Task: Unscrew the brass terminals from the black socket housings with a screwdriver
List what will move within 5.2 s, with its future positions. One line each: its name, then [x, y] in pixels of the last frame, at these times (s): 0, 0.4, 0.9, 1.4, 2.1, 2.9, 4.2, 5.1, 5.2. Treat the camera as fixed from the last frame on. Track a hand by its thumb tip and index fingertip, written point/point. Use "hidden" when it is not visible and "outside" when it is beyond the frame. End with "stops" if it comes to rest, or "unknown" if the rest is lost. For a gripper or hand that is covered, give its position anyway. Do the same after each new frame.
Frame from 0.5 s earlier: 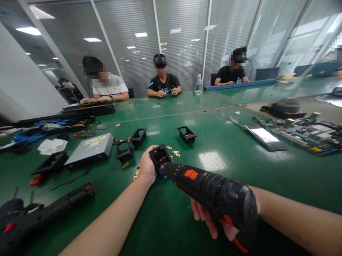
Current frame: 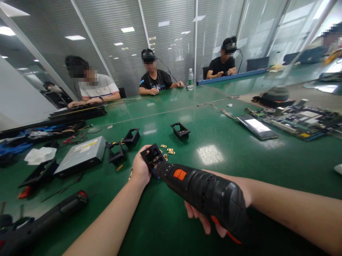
black and orange cordless screwdriver: [205, 194] [204, 195] [204, 196] [202, 196] [196, 212] [206, 182] [204, 185] stops

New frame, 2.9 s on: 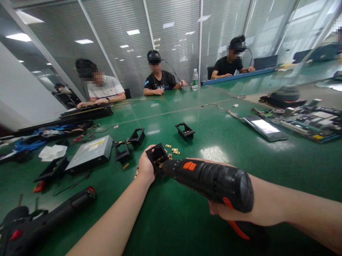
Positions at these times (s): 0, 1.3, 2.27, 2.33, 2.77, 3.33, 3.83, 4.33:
right hand: [216, 213]/[192, 185] [205, 222]/[205, 211] [203, 223]/[208, 213] [204, 223]/[210, 213] [204, 221]/[212, 210] [205, 222]/[202, 213] [203, 217]/[204, 213] [205, 217]/[205, 213]

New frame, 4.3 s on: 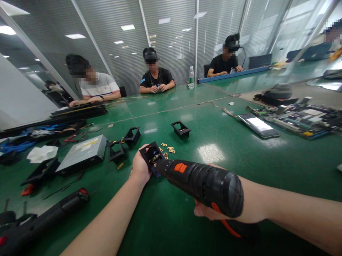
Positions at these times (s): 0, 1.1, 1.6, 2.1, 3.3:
right hand: [198, 217]/[198, 212] [198, 217]/[189, 206] [198, 217]/[198, 213] stops

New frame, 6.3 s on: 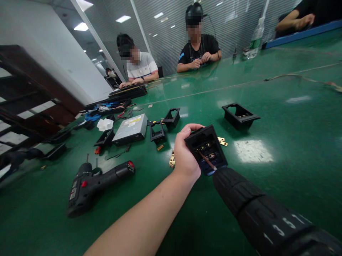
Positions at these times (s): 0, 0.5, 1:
left hand: [189, 130]/[200, 130] [197, 132]/[204, 134] [204, 131]/[210, 134]

